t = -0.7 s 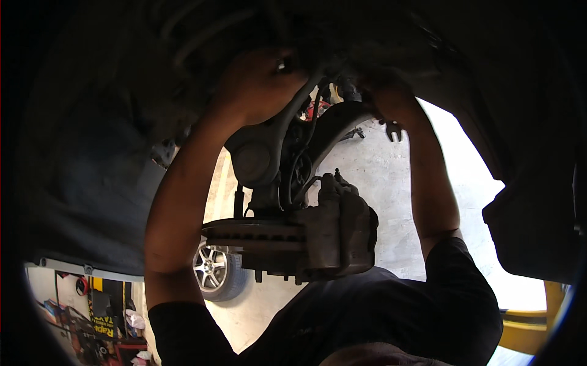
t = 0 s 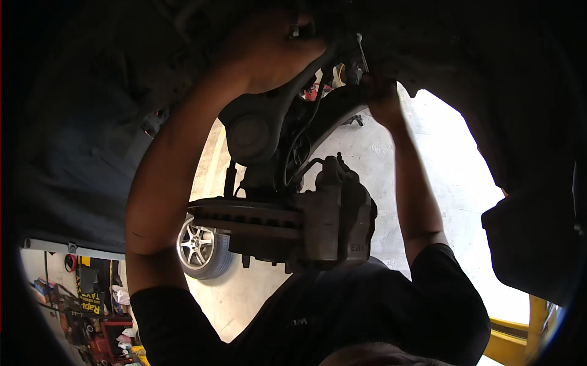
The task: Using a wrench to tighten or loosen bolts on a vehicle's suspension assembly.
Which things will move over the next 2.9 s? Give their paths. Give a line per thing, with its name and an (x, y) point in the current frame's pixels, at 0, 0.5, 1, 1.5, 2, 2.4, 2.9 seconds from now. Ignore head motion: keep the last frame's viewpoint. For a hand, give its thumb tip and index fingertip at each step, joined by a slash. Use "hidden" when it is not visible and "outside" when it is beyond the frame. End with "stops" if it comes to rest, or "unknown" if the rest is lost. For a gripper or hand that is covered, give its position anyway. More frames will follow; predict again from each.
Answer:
steel combination wrench: (366, 68) (367, 70) (386, 91) (372, 76) (399, 90) (388, 83) (374, 72)
chrome ratchet tool: (297, 30) (289, 33) (282, 32) (282, 36) (312, 14) (300, 21) (310, 22)
left hand: (323, 39)/(304, 42) (311, 45)/(298, 28) (290, 44)/(290, 23) (304, 48)/(295, 33) (333, 38)/(304, 48) (310, 42)/(289, 56) (327, 59)/(310, 53)
right hand: (368, 79)/(364, 65) (369, 82)/(369, 70) (366, 73)/(364, 66) (373, 81)/(375, 68) (390, 73)/(387, 70) (396, 51)/(384, 51) (370, 81)/(370, 73)

